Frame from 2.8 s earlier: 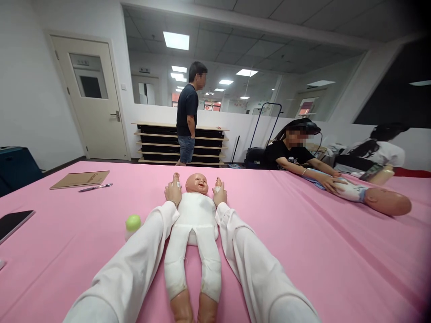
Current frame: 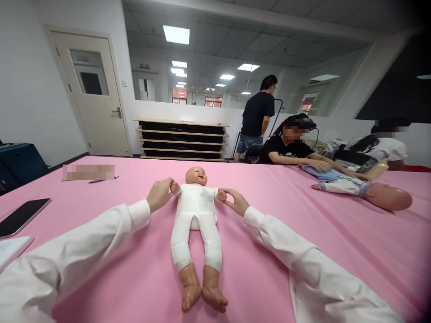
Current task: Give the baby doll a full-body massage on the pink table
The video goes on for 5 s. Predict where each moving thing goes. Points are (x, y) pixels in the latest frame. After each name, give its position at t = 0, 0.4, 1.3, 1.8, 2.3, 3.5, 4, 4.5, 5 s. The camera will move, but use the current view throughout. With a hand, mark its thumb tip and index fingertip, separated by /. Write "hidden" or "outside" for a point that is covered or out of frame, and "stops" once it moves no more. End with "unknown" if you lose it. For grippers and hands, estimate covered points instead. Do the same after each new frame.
left hand: (175, 188)/(174, 187) (169, 217)/(172, 217) (181, 179)/(180, 178) (181, 178)/(178, 170) (169, 218)/(172, 219) (181, 176)/(180, 174) (174, 213)/(176, 212) (167, 186)/(162, 181) unknown
right hand: (222, 199)/(219, 191) (224, 219)/(217, 215) (206, 178)/(207, 176) (212, 179)/(214, 172) (222, 221)/(218, 218) (211, 174)/(211, 171) (225, 219)/(219, 213) (238, 188)/(238, 183) (244, 194)/(242, 192)

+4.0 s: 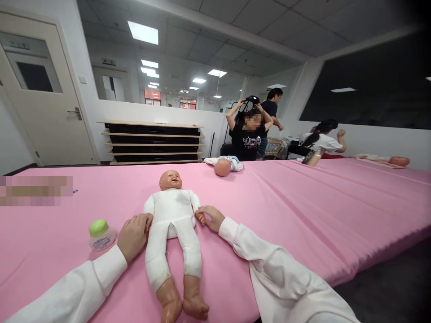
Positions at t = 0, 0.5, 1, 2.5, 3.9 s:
left hand: (147, 221)/(150, 219) (138, 193)/(133, 187) unknown
right hand: (201, 218)/(196, 213) (212, 186)/(212, 181) (219, 191)/(217, 188) (214, 189)/(218, 185) (213, 190)/(221, 185)

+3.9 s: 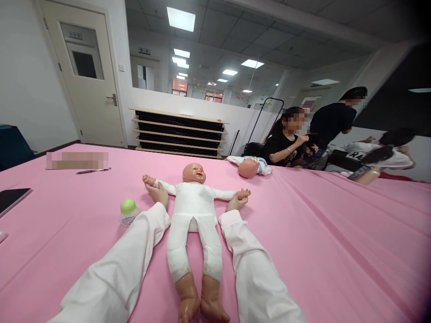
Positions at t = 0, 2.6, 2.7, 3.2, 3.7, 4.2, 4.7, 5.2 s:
left hand: (159, 181)/(149, 176) (187, 169)/(188, 162) (194, 177)/(197, 169) (174, 168)/(172, 161) (155, 175)/(152, 169) (200, 183)/(202, 176) (166, 164)/(163, 161) (179, 164)/(176, 160)
right hand: (238, 192)/(248, 189) (224, 201)/(216, 194) (211, 197)/(203, 190) (241, 210)/(235, 196) (256, 284)/(254, 275) (200, 205)/(190, 205) (245, 245)/(241, 236) (245, 231)/(231, 222)

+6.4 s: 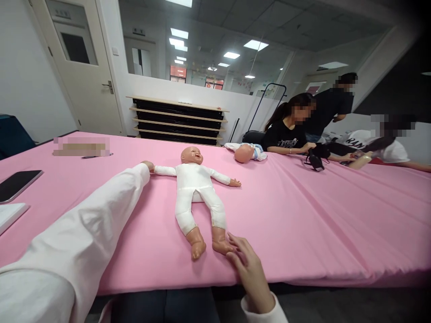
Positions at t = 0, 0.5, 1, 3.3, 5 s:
right hand: (234, 245)/(230, 233) (227, 179)/(218, 182) unknown

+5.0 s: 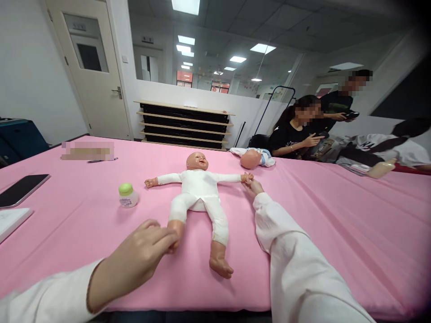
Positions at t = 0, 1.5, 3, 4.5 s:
left hand: (164, 238)/(176, 247) (251, 184)/(250, 182) (151, 186)/(145, 182) (148, 174)/(149, 174)
right hand: (244, 176)/(246, 171) (245, 183)/(245, 180) unknown

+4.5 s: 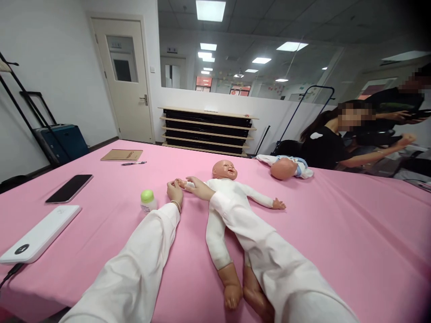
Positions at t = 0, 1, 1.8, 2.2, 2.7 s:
baby doll with white cloth body: (229, 208) (243, 221) (234, 215) (236, 215) (243, 218)
left hand: (175, 181)/(175, 181) (224, 230)/(221, 205) (218, 275)/(221, 251) (258, 319)/(263, 269) (310, 272)/(303, 276)
right hand: (185, 186)/(183, 182) (237, 228)/(220, 220) (227, 302)/(243, 251) (268, 309)/(262, 292) (318, 278)/(311, 255)

